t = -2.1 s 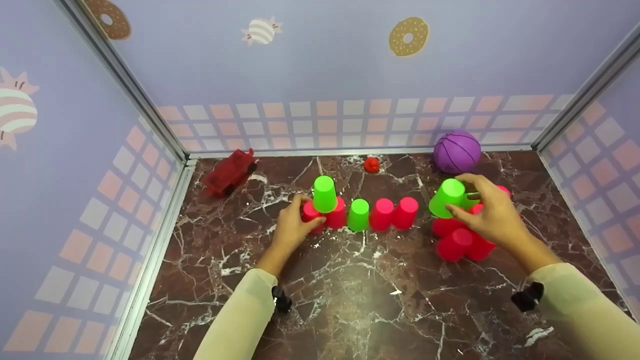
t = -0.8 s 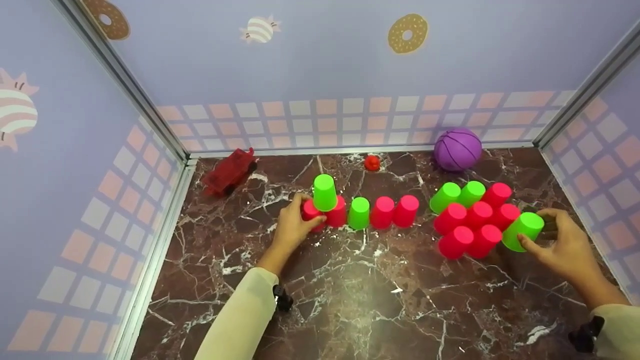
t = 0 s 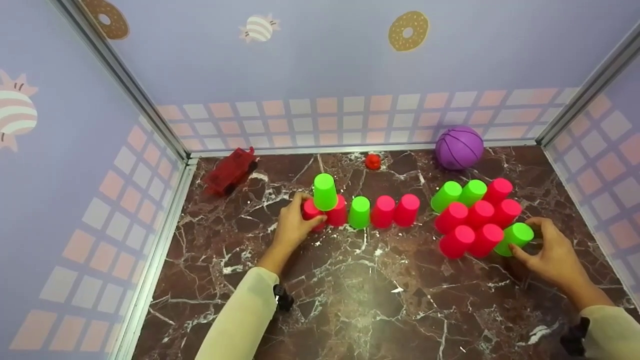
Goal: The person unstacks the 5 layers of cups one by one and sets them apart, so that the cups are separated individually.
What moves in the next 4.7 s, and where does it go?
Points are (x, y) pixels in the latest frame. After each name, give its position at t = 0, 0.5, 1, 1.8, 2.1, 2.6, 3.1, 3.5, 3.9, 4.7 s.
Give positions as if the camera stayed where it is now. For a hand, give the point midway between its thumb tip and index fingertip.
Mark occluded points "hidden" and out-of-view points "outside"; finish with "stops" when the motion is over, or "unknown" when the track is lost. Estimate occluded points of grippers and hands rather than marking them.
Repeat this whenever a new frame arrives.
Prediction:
green plastic cup: (324, 192) (324, 192) (324, 192) (324, 192) (324, 192) (325, 191) (327, 192) (353, 189) (395, 192) (440, 218)
right hand: (514, 232) (520, 212) (465, 188) (364, 182) (340, 183) (318, 183) (321, 184) (348, 181) (391, 183) (438, 208)

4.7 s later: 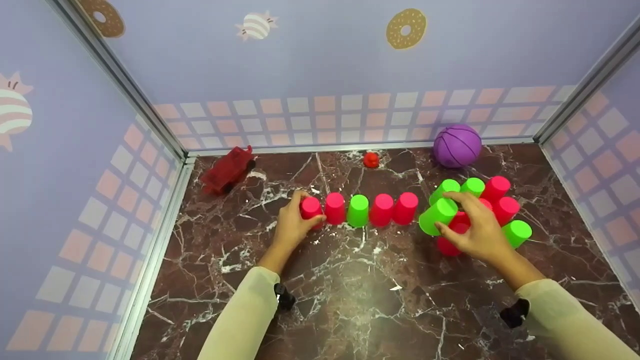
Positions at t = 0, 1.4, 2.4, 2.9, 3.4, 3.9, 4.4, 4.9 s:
green plastic cup: (438, 216) (427, 239) stops
red plastic cup: (405, 208) (405, 208) (405, 208) (402, 206) (417, 195) (420, 186) stops
right hand: (436, 206) (425, 228) (402, 196) (398, 195) (414, 183) (419, 175) stops

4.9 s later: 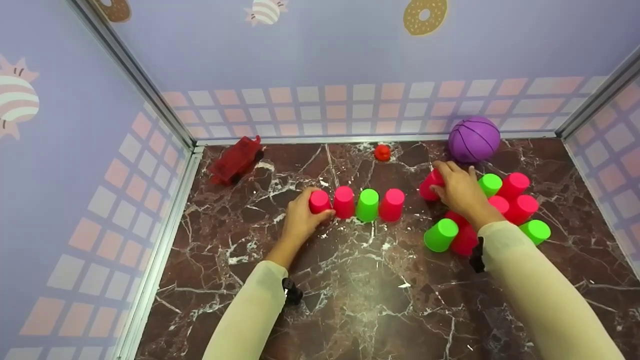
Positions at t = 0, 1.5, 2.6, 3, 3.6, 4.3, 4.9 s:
red plastic cup: (391, 205) (390, 205) (432, 204) (437, 206) stops
right hand: (429, 171) (385, 195) (428, 191) (431, 195) (432, 195) (417, 188) (375, 192)

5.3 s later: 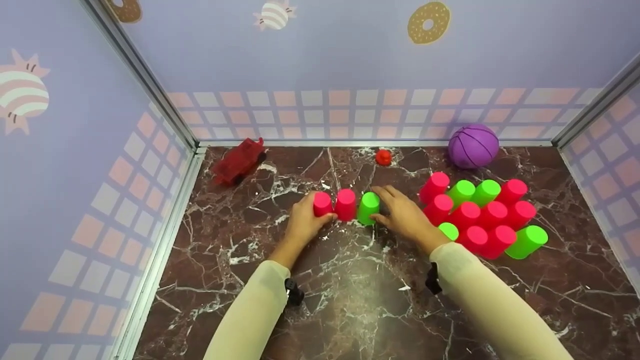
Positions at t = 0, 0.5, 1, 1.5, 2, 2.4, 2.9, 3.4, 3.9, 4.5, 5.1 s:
green plastic cup: (368, 208) (370, 207) (388, 223) (422, 263) (444, 271) (446, 270) (448, 270) (440, 264) stops
right hand: (367, 199) (367, 199) (386, 215) (418, 253) (440, 262) (442, 261) (444, 261) (438, 235) (393, 202) (357, 190) (336, 197)

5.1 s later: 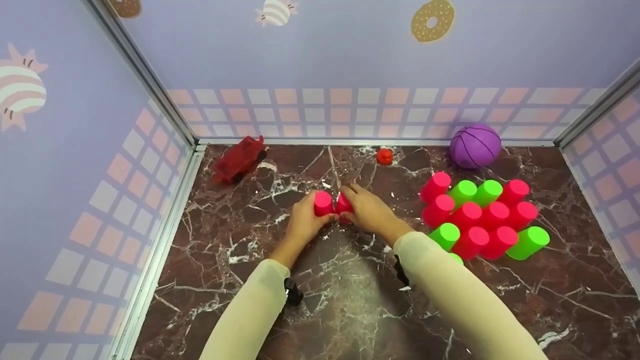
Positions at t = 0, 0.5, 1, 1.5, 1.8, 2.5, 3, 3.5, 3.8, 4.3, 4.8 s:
red plastic cup: (343, 205) (345, 204) (345, 205) (367, 196) (402, 182) (404, 187) (404, 187) (408, 185) stops
red plastic cup: (323, 204) (322, 205) (322, 206) (323, 206) (323, 205) (322, 205) (322, 206) (331, 205) (360, 205) (399, 208) (411, 210)
left hand: (327, 201) (325, 200) (325, 201) (325, 202) (325, 202) (325, 203) (325, 203) (334, 202) (363, 203) (401, 206) (412, 209)
right hand: (337, 196) (340, 197) (341, 198) (362, 187) (393, 173) (401, 176) (401, 176) (403, 167) (411, 168) (419, 166) (420, 166)

